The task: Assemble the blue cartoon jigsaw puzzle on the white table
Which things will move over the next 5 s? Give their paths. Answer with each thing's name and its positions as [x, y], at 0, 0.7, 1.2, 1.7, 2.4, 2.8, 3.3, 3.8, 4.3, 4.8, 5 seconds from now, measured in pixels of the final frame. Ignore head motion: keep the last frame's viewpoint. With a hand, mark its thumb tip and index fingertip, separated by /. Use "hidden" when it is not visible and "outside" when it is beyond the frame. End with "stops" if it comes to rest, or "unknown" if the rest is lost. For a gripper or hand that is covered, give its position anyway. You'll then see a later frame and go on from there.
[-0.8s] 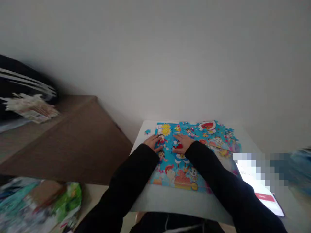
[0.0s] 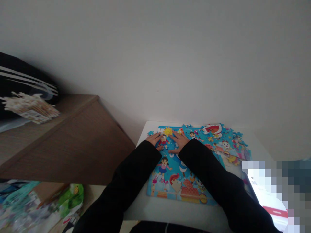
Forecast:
blue puzzle piece with cartoon print: [188, 126] [188, 126] [187, 125] [187, 125] [169, 145] [165, 146] stops
left hand: [161, 147]/[162, 135] [167, 141]/[165, 130] [167, 141]/[165, 130] [162, 140]/[164, 130] [158, 163]/[157, 147] [163, 165]/[161, 149] [162, 164]/[160, 148] [159, 158]/[158, 145] [160, 157]/[160, 147] [162, 155]/[163, 144] [162, 155]/[163, 144]
right hand: [170, 152]/[170, 135] [168, 146]/[169, 132] [190, 125]/[191, 121] [188, 127]/[189, 122] [170, 146]/[170, 142] [167, 148]/[167, 144] stops

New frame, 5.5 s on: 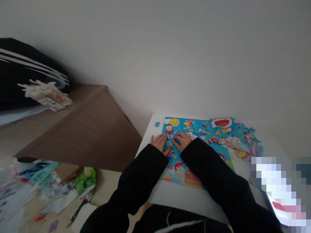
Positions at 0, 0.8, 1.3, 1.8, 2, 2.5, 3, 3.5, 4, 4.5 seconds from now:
left hand: [169, 147]/[168, 136] [169, 146]/[169, 136] [168, 146]/[168, 138] [168, 147]/[168, 137] [167, 147]/[166, 137] [165, 143]/[166, 138] [164, 143]/[166, 137] [164, 142]/[167, 136] [163, 142]/[168, 136] [166, 144]/[169, 137]
right hand: [172, 140]/[172, 137] [172, 142]/[169, 139] [171, 140]/[168, 138] [171, 140]/[171, 139] [171, 141]/[171, 138] [171, 140]/[172, 138] [171, 139]/[171, 136] [172, 139]/[171, 135] [169, 153]/[167, 149] [175, 141]/[174, 136]

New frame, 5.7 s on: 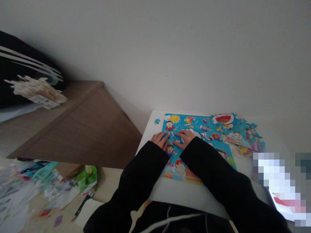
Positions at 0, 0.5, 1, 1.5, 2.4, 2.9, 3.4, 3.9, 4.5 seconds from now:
small blue puzzle piece: [157, 121] [157, 121] [157, 121] [157, 121] [157, 121] [157, 129] [161, 165] [163, 170] hidden
left hand: [168, 142]/[169, 135] [168, 141]/[168, 132] [169, 140]/[168, 132] [167, 138]/[167, 132] [157, 124]/[157, 118] [158, 132]/[156, 126] [162, 169]/[161, 160] [166, 175]/[164, 165] [187, 174]/[184, 163]
right hand: [173, 141]/[175, 134] [174, 140]/[174, 133] [173, 146]/[173, 139] [180, 138]/[178, 135] [172, 147]/[172, 137] [172, 149]/[173, 139] [173, 144]/[173, 137] [174, 162]/[174, 151] [200, 150]/[197, 148]

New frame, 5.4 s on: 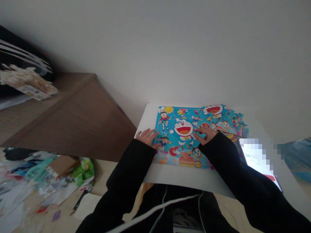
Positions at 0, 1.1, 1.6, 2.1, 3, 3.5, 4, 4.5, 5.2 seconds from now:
long strip of joined puzzle pieces: [228, 130] [228, 130] [228, 130] [228, 130] [227, 128] [226, 126] [228, 125] [236, 129] [237, 131]
left hand: [159, 143]/[157, 133] [164, 117]/[164, 110] [163, 115]/[164, 109] [173, 123]/[174, 111] [180, 155]/[183, 140] [169, 153]/[171, 137] [174, 153]/[176, 137] [177, 154]/[178, 138] [182, 147]/[183, 136]
right hand: [194, 132]/[192, 131] [170, 123]/[171, 115] [198, 100]/[199, 97] [230, 106]/[229, 108] [236, 126]/[242, 122] [232, 123]/[233, 123] [233, 123]/[233, 120] [241, 126]/[242, 125] [242, 128]/[243, 128]

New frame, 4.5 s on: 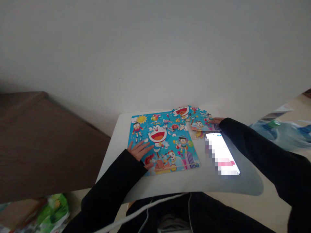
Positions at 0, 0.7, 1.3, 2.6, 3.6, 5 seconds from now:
long strip of joined puzzle pieces: [201, 127] [203, 128] [203, 126] [178, 162] [178, 161] [181, 163]
left hand: [153, 163]/[154, 146] [157, 155]/[158, 143] [193, 126]/[195, 123] [168, 167]/[167, 159] [176, 184]/[174, 160] [167, 171]/[171, 166]
right hand: [207, 122]/[208, 121] [209, 124]/[210, 123] [208, 125]/[208, 123] [193, 159]/[187, 149] [183, 170]/[181, 155] [202, 152]/[198, 143]

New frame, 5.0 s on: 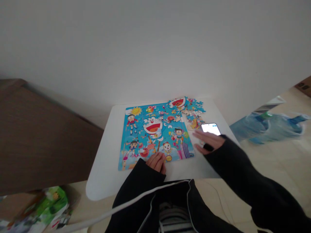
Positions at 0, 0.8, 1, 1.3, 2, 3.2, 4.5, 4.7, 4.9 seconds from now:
puzzle piece with cartoon face: [200, 116] [199, 118] [194, 122] [179, 134] [179, 134] [178, 133] hidden hidden hidden
yellow and pink puzzle section: [194, 124] [194, 124] [194, 124] [194, 124] [194, 124] [194, 124] [177, 140] [174, 143] [170, 145]
left hand: [162, 162]/[166, 157] [164, 163]/[166, 159] [168, 163]/[168, 158] [175, 156]/[175, 147] [178, 155]/[176, 145] [181, 155]/[177, 142] [175, 150]/[174, 143] [172, 148]/[174, 146] [169, 151]/[171, 149]
right hand: [196, 142]/[193, 133] [201, 122]/[200, 114] [192, 129]/[190, 120] [178, 141]/[175, 132] [181, 138]/[178, 137] [188, 133]/[186, 125] [179, 146]/[174, 133] [175, 151]/[171, 133] [174, 146]/[173, 136]

